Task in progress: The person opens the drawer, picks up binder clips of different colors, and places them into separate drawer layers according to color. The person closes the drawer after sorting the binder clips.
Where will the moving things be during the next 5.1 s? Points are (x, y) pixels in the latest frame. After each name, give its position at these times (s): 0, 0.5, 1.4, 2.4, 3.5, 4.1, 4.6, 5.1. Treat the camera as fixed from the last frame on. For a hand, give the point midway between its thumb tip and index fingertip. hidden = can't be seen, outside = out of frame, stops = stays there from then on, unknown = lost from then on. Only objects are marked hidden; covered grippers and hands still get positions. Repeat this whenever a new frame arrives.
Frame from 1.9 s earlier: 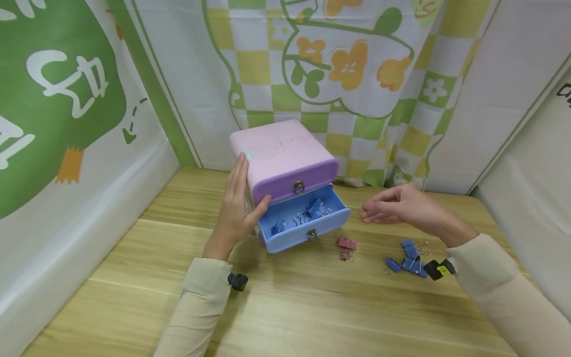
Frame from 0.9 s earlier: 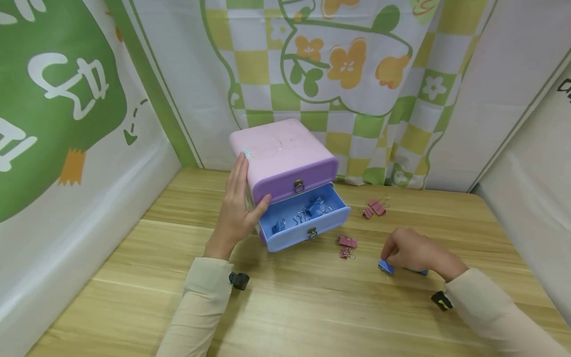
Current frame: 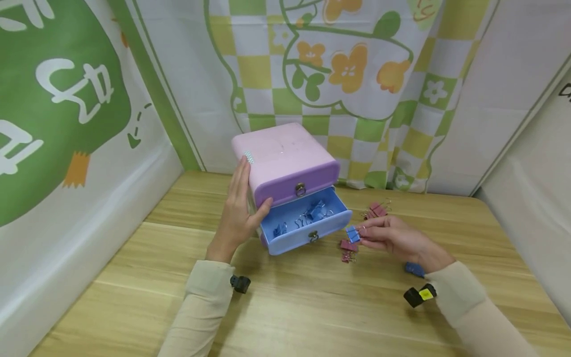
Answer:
small blue binder clip: (353, 234) (332, 218) hidden hidden hidden hidden hidden hidden
large blue binder clip: (414, 270) (414, 270) (414, 270) (414, 270) (384, 270) (364, 241) (344, 220) (310, 207)
right hand: (351, 230) (332, 214) (336, 201) (421, 238) (378, 258) (361, 233) (343, 212) (315, 201)

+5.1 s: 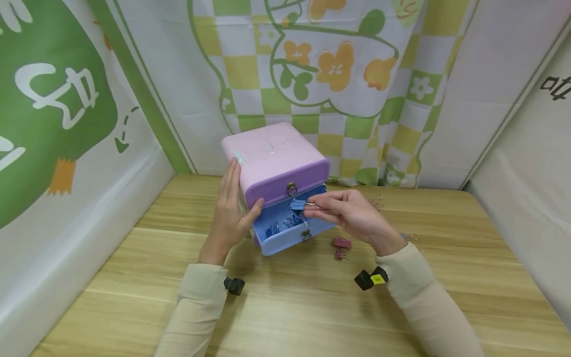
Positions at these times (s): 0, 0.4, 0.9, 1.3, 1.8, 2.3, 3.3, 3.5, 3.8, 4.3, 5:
large blue binder clip: (299, 206) (275, 218) hidden hidden hidden hidden hidden hidden hidden hidden hidden
large blue binder clip: (401, 242) (401, 242) (401, 242) (401, 242) (401, 242) (401, 242) (385, 250) (379, 248) (374, 240) (365, 220) (322, 199)
right hand: (306, 200) (291, 203) (302, 204) (340, 199) (387, 213) (403, 227) (383, 238) (378, 237) (374, 231) (363, 211) (326, 189)

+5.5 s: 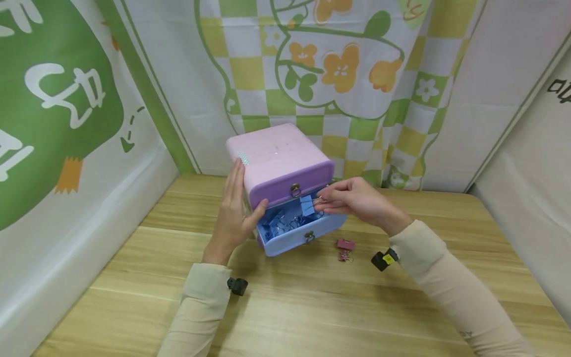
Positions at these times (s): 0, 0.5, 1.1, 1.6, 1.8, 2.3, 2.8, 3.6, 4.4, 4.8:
blue drawer: (302, 223) (302, 223) (302, 223) (302, 223) (302, 223) (302, 223) (301, 220) (296, 211) stops
right hand: (312, 196) (309, 192) (320, 203) (318, 235) (313, 249) (302, 250) (294, 237) (285, 221) (283, 218) (295, 226)

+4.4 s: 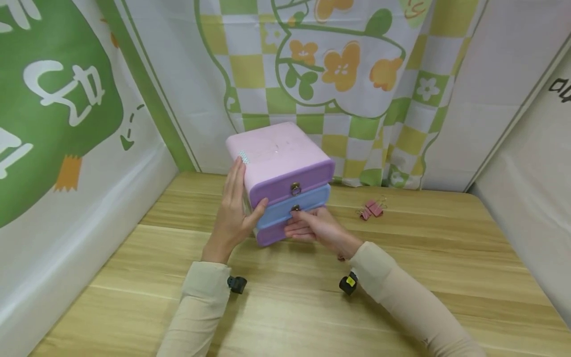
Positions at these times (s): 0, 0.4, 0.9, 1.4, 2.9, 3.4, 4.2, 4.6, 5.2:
purple drawer: (278, 234) (278, 234) (292, 229) (291, 228) (296, 234) (301, 243) stops
left hand: (248, 180) (247, 186) (249, 195) (248, 197) unknown
right hand: (283, 217) (294, 225) (291, 228) (289, 229) (296, 244) (304, 260) (348, 232) (351, 233) (340, 239)

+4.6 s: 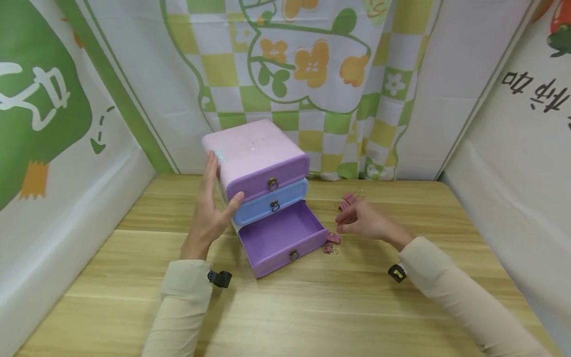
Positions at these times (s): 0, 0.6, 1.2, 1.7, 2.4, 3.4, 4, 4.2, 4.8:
large pink binder clip: (334, 238) (332, 236) (336, 238) (334, 216) (292, 213) (259, 253) stops
right hand: (329, 225) (318, 232) (328, 230) (329, 211) (293, 208) (257, 241) (283, 223) (297, 219) (325, 232)

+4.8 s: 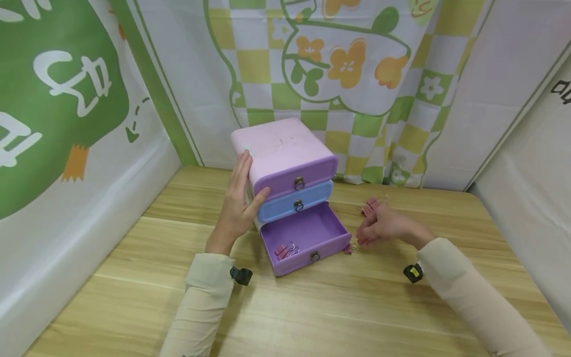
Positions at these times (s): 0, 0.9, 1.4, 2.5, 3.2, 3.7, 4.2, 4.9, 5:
small pink binder clip: (349, 249) (355, 249) (353, 226) (301, 243) (295, 248) stops
right hand: (349, 235) (349, 243) (346, 219) (296, 236) (295, 237) (316, 217) (342, 200) (356, 198) (356, 198)

